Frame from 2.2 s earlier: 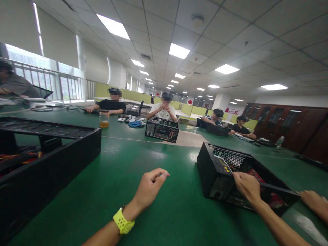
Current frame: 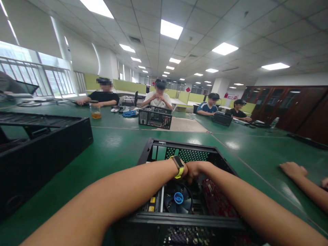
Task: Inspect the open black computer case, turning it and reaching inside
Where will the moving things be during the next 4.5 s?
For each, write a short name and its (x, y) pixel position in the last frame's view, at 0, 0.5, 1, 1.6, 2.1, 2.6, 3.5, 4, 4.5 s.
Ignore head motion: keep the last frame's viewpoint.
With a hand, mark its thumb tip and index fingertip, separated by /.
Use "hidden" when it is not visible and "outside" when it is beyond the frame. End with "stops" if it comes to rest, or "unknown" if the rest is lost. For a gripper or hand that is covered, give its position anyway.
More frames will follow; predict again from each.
open black computer case: (182, 195) (183, 193) (183, 193) (180, 189) (205, 193) (236, 170) (231, 163) (225, 139) (222, 125)
right hand: (189, 188)/(185, 181) (191, 191)/(189, 183) (190, 192)/(190, 184) (193, 187)/(193, 180) (178, 184)/(178, 178) (216, 180)/(221, 164) (228, 179)/(230, 166) unknown

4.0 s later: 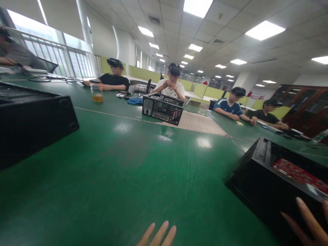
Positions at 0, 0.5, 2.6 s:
open black computer case: (294, 170) (276, 133) (276, 133)

